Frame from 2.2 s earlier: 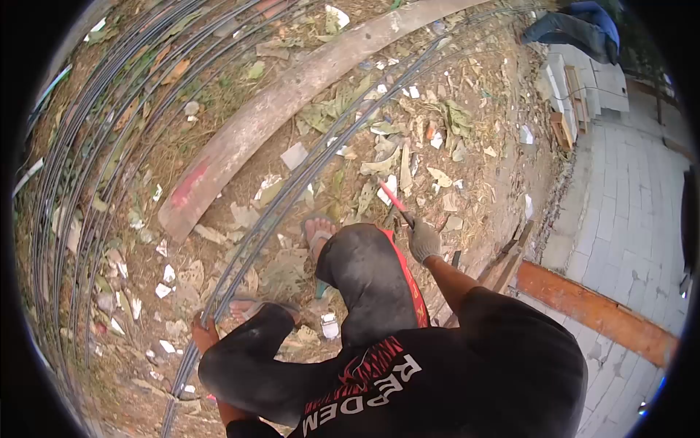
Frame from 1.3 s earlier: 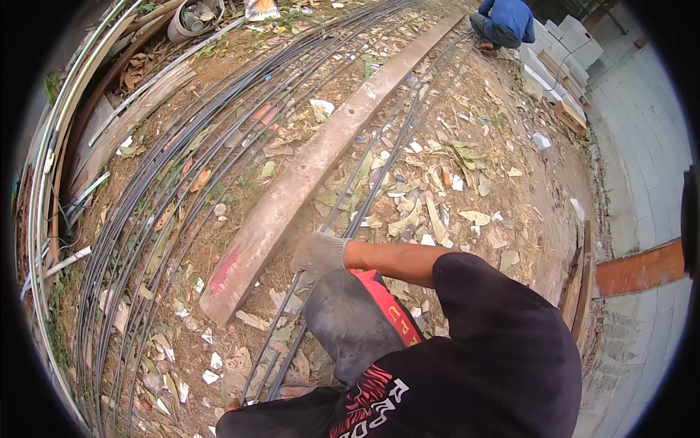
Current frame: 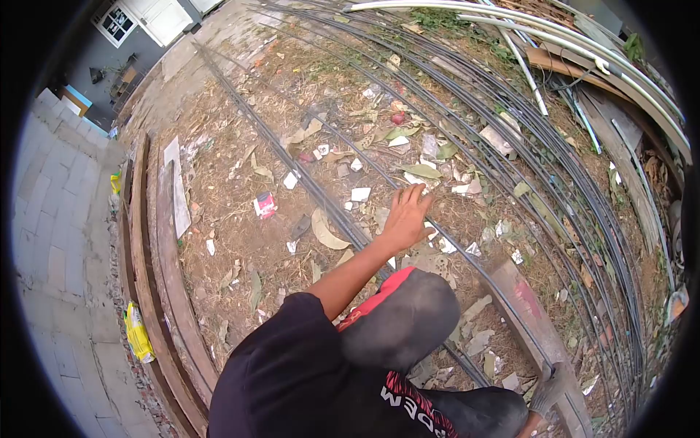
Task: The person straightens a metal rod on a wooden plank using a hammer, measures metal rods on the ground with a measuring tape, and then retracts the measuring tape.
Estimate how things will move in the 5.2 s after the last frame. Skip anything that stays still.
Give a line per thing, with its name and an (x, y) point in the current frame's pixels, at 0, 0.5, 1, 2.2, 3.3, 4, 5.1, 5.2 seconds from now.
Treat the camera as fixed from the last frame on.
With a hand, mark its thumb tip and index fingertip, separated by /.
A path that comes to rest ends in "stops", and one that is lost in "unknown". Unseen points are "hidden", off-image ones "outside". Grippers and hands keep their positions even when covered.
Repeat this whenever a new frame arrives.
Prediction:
long metal rod: (432, 222) (418, 198) (426, 170) (453, 235) (423, 207) (432, 206) (435, 215) (437, 217)
left hand: (428, 220)/(425, 200) (389, 139)/(403, 148) (413, 130)/(413, 142) (394, 159)/(401, 171) (410, 172)/(416, 184) (417, 183)/(419, 187) (429, 206)/(422, 205) (431, 206)/(422, 203)
right hand: (549, 364)/(554, 373) (550, 356)/(555, 364) (560, 351)/(563, 360) (554, 370)/(558, 379) (539, 383)/(534, 386) outside unknown

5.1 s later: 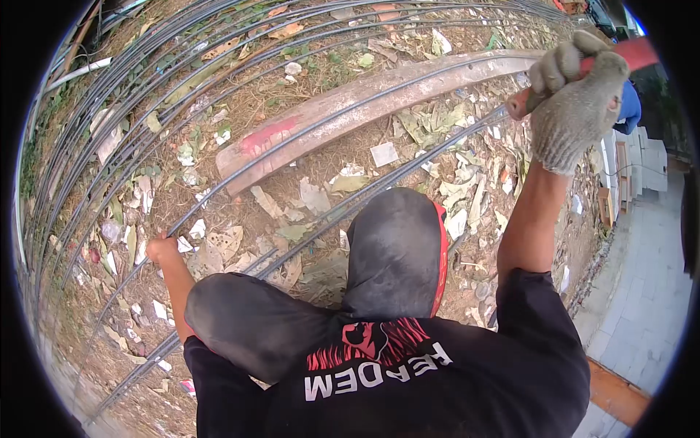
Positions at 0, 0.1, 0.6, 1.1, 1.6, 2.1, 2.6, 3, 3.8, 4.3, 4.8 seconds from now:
red-handled hammer: (629, 57) (627, 119) (523, 18) (201, 21) (72, 199) (57, 194) (70, 215) (203, 202) (531, 59) (454, 170) (447, 195)
long metal rod: (175, 228) (177, 226) (177, 225) (179, 223) (182, 221) (184, 221) (185, 222) (184, 221) (204, 203) (205, 196) (203, 188)
left hand: (165, 236)/(165, 244) (165, 234)/(163, 243) (143, 248)/(153, 242) (143, 255)/(153, 244) (144, 256)/(154, 245) (144, 258)/(153, 245) (143, 263)/(154, 244) (144, 259)/(155, 234) (187, 194)/(185, 200) (185, 196)/(183, 202) (195, 195)/(191, 212)
right hand: (569, 57)/(542, 50) (536, 89)/(514, 79) (476, 44)/(427, 42) (299, 54)/(281, 76) (118, 120)/(157, 134) (136, 105)/(167, 140) (128, 115)/(163, 146) (289, 164)/(323, 147) (505, 87)/(492, 103) (436, 191)/(434, 199) (424, 223)/(425, 230)

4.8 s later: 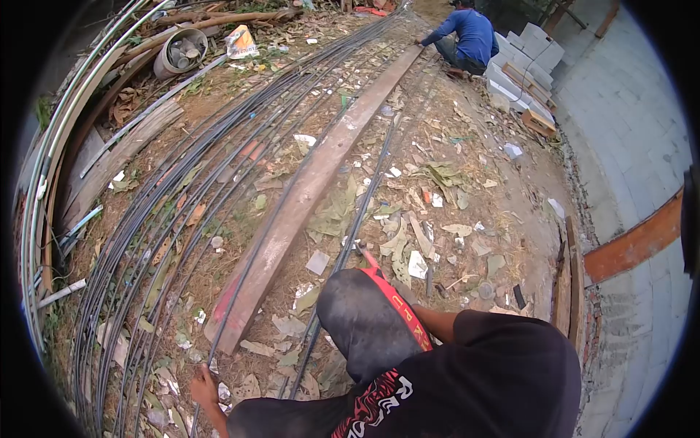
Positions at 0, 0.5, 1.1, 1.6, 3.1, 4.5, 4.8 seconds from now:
long metal rod: (210, 359) (211, 355) (211, 357) (210, 360) outside stops
right hand: (379, 289)/(388, 292) (377, 293)/(384, 293) (363, 291)/(371, 290) (347, 263)/(357, 261) (379, 374)/(382, 357) unknown

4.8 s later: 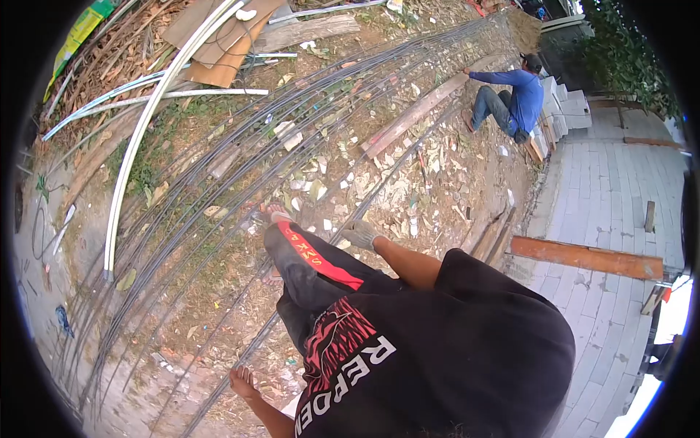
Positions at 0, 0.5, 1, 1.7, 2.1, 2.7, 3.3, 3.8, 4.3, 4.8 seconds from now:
left hand: (230, 369)/(235, 365) (220, 345)/(228, 345) (205, 356)/(214, 356) (168, 384)/(176, 380) (186, 394)/(191, 390) (138, 433)/(140, 429) outside unknown
right hand: (343, 233)/(347, 237) (289, 210)/(291, 216) (240, 206)/(245, 209) (132, 250)/(135, 250) (86, 258)/(85, 259) (83, 362)/(85, 361) unknown

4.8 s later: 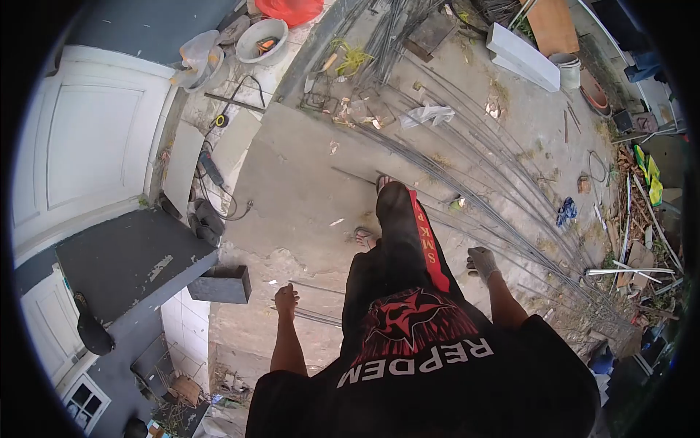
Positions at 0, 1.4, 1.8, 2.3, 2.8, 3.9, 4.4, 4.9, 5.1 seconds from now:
shorter metal rod: hidden (328, 9) (328, 9) (332, 6) (332, 14) (373, 5) (349, 200) (400, 402) (409, 410)
tangle of yellow string: (352, 58) (352, 58) (352, 58) (352, 58) (348, 41) (379, 63) (313, 188) stops
wooden-handled trowel: (326, 66) (325, 80) (356, 90) stops
left hand: (291, 284)/(295, 287) (297, 71)/(297, 62) (298, 71)/(297, 63) (297, 70)/(296, 64) (297, 70)/(295, 65) (296, 74)/(294, 80) (339, 112)/(335, 139) (463, 317)/(436, 336) (449, 363)/(425, 368)
right hand: (469, 250)/(468, 252) (319, 66)/(329, 68) (320, 54)/(331, 58) (318, 56)/(331, 55) (335, 52)/(335, 54) (323, 178)/(316, 204) (249, 318)/(244, 326) (262, 360)/(258, 357) (269, 361)/(260, 355)

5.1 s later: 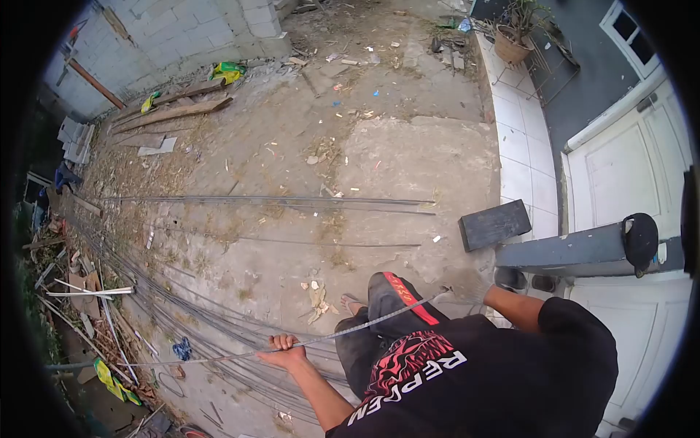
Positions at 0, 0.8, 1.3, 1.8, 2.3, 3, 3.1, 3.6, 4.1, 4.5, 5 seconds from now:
shorter metal rod: (268, 350) (337, 96) (300, 52) (289, 49) (292, 105) stops
left hand: (253, 355)/(270, 340) (317, 138)/(337, 141) (310, 91)/(324, 95) (314, 122)/(320, 132) (411, 132)/(420, 131) (391, 210)/(391, 207) (388, 226)/(388, 221) (401, 307)/(417, 297) (414, 334)/(422, 317) (426, 358)/(431, 337) (456, 356)/(452, 345)
right hand: (438, 302)/(449, 288) (465, 198)/(477, 198) (411, 84)/(421, 85) (350, 53)/(354, 55) (338, 84)/(340, 83) (285, 166)/(286, 166) (278, 181)/(279, 180) (304, 397)/(300, 397) (449, 396)/(455, 403) (496, 370)/(505, 374) (507, 368)/(501, 367)

